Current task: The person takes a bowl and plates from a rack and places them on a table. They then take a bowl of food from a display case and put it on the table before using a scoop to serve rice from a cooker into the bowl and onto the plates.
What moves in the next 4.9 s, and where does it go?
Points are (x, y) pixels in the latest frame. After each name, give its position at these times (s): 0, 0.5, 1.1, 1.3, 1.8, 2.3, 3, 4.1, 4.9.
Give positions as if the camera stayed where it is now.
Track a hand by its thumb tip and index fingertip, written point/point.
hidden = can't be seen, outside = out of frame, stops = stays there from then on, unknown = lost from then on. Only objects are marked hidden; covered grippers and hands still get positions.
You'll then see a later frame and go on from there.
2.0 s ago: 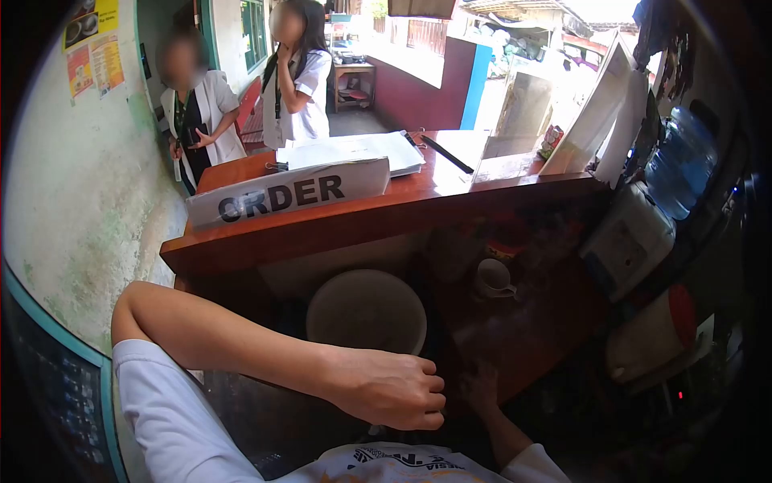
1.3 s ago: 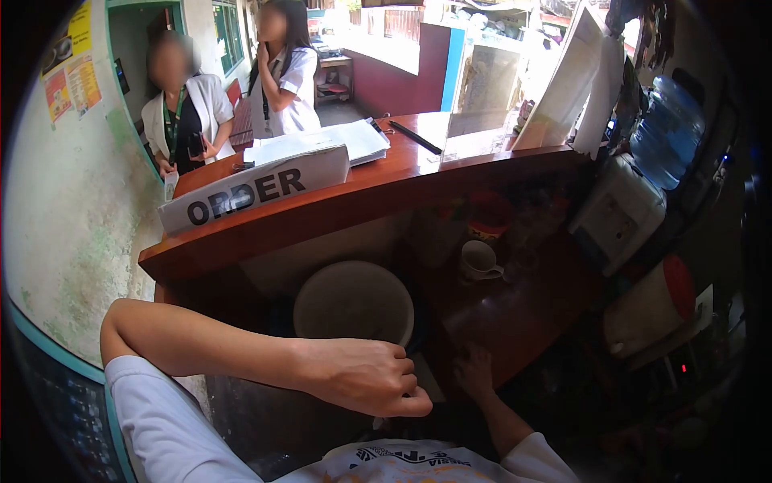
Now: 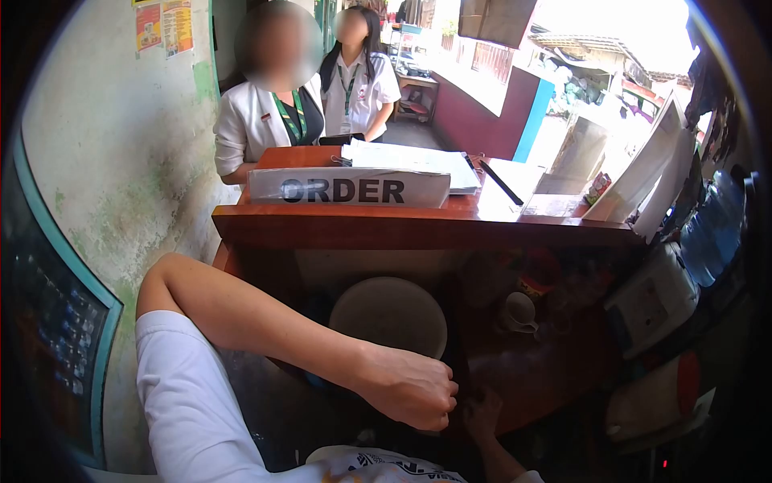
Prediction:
left hand: (419, 414)/(422, 404) (414, 407)/(417, 398) (405, 401)/(411, 391) (397, 403)/(404, 395) (398, 403)/(403, 395) (395, 399)/(399, 392) (396, 395)/(398, 387) (396, 399)/(399, 391) (399, 402)/(403, 393)

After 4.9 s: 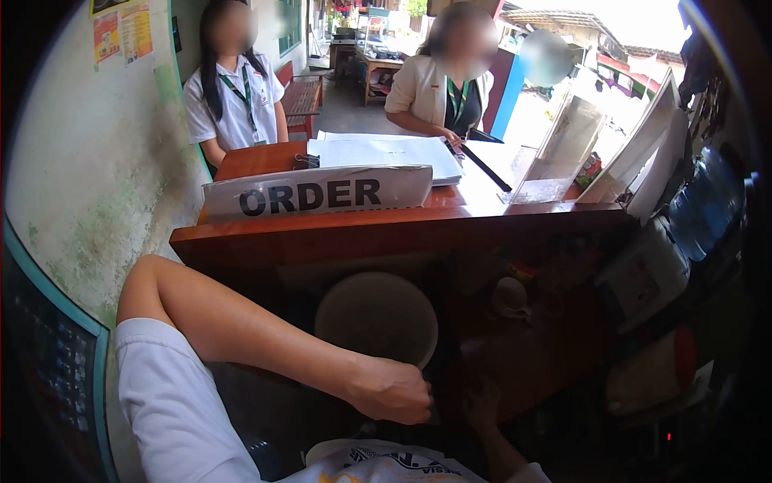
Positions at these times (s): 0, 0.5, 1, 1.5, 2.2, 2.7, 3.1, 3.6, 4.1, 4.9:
left hand: (399, 415)/(402, 406) (398, 411)/(405, 404) (395, 407)/(399, 400) (392, 404)/(397, 397) (390, 405)/(394, 398) (391, 403)/(396, 396) (390, 404)/(393, 398) (390, 399)/(395, 394) (393, 398)/(392, 392) (407, 395)/(413, 388)

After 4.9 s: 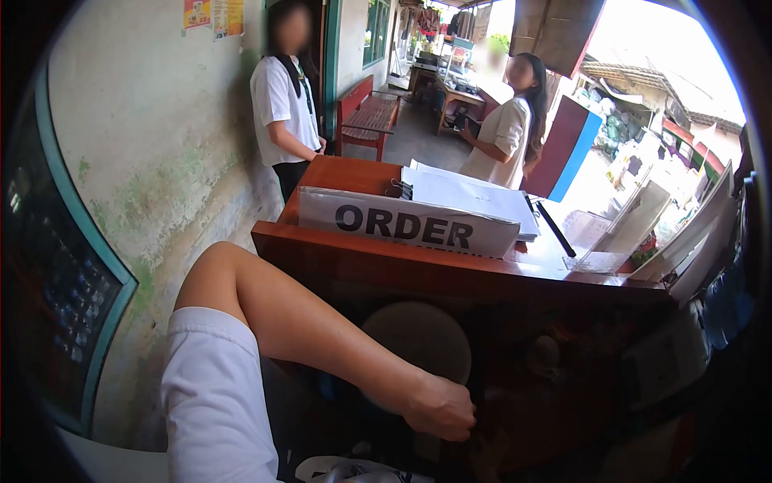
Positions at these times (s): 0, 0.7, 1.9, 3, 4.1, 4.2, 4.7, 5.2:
left hand: (438, 427)/(445, 422) (484, 411)/(482, 402) outside unknown
right hand: (468, 446)/(474, 436) (473, 441)/(479, 431) outside unknown

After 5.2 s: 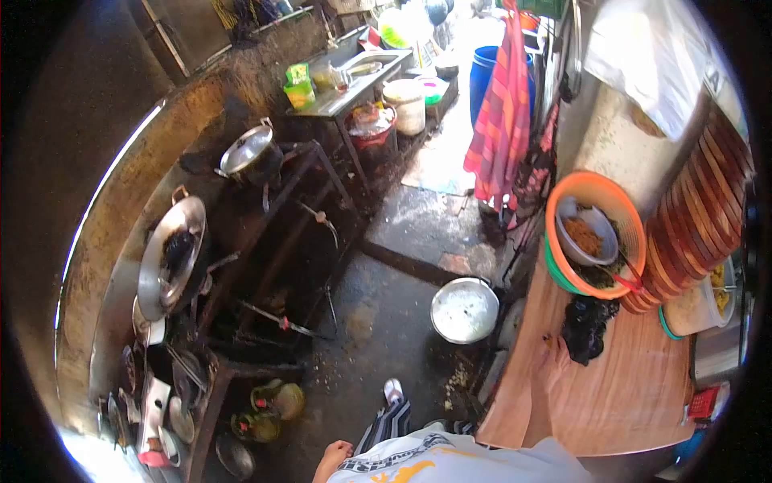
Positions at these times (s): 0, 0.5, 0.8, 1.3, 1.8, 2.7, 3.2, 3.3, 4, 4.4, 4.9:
small orange lighter: (540, 369) (551, 339) (551, 339) hidden hidden hidden hidden hidden hidden hidden hidden
left hand: (348, 443)/(352, 446) (367, 276)/(371, 271) (383, 179)/(389, 172) (374, 145)/(377, 145) (426, 71)/(429, 69) outside outside stops
right hand: (549, 350)/(555, 338) (388, 282)/(393, 291) (373, 176)/(361, 173) (405, 113)/(398, 123) (455, 79)/(446, 91) outside outside stops

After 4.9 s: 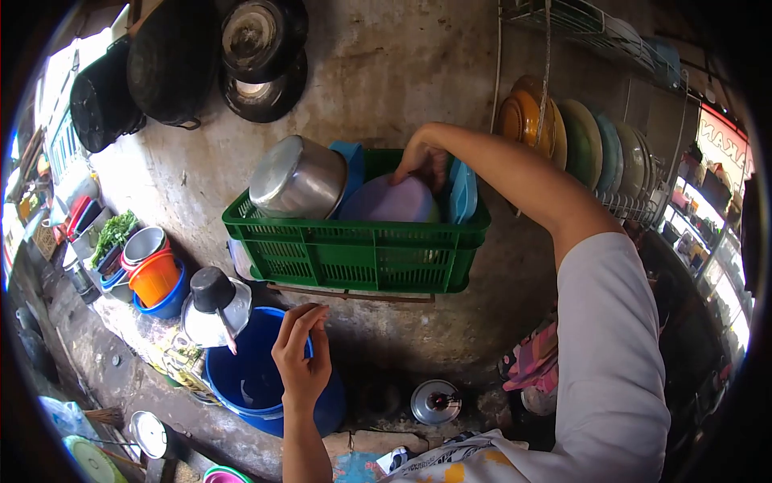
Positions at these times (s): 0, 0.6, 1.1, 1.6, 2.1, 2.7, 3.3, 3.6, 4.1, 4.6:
yellow plate with lilac underside: (388, 204) (387, 206) (386, 204) (387, 206) (386, 205) (374, 194) (437, 87) (478, 243) (509, 321) (527, 332)
left hand: (315, 325)/(324, 308) (299, 315)/(306, 299) (270, 223)/(262, 195) (285, 211)/(265, 177) (284, 210)/(263, 177) (282, 209)/(260, 176) (283, 205)/(265, 176) (375, 262)/(365, 234) (496, 319)/(493, 310) (520, 333)/(517, 324)
right hand: (386, 186)/(404, 196) (385, 190)/(402, 202) (382, 182)/(398, 188) (372, 190)/(389, 198) (376, 186)/(392, 192) (365, 167)/(368, 170) (445, 107)/(452, 74) (535, 295)/(532, 291) (630, 271)/(627, 257) (616, 164)/(614, 155)

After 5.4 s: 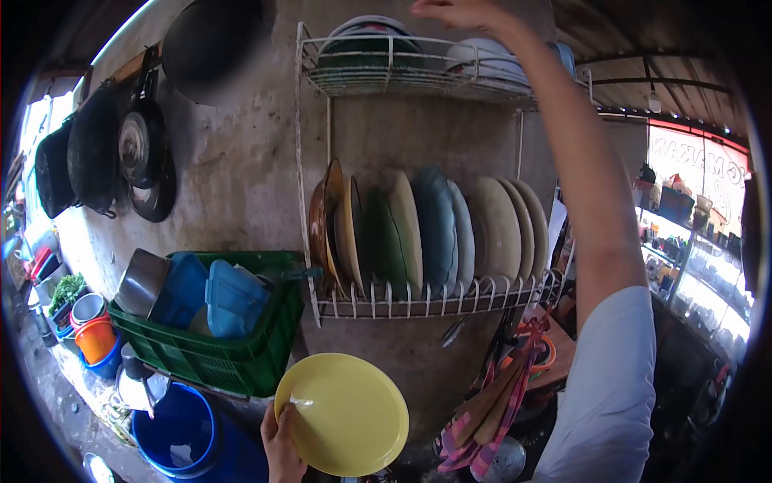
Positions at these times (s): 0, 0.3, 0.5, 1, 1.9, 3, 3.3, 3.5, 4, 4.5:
yellow plate with lilac underside: (341, 414) (336, 409) (333, 409) (353, 406) (401, 464) (351, 470) (348, 470) (365, 473) (502, 466) (586, 434)
white bowl with red print: (368, 28) (371, 26) (362, 24) (365, 179) (382, 455) (336, 465) (332, 465) (347, 468) (486, 464) (578, 431)
pale blue scalloped plate: (462, 235) (462, 235) (462, 235) (462, 235) (462, 235) (463, 232) (494, 222) (552, 259) (654, 410) (644, 443)
left hand: (287, 409)/(291, 400) (281, 405)/(283, 394) (279, 404)/(281, 394) (311, 410)/(324, 401) (357, 443)/(355, 445) (309, 451)/(311, 451) (309, 451)/(311, 450) (328, 452)/(327, 452) (481, 447)/(473, 450) (579, 414)/(566, 418)
right hand: (423, 12)/(416, 11) (360, 14)/(366, 25) (361, 17)/(354, 17) outside (474, 286)/(478, 269) (455, 207)/(468, 220) (525, 176)/(522, 178) (607, 224)/(613, 205) (674, 410)/(671, 411) (653, 438)/(648, 450)

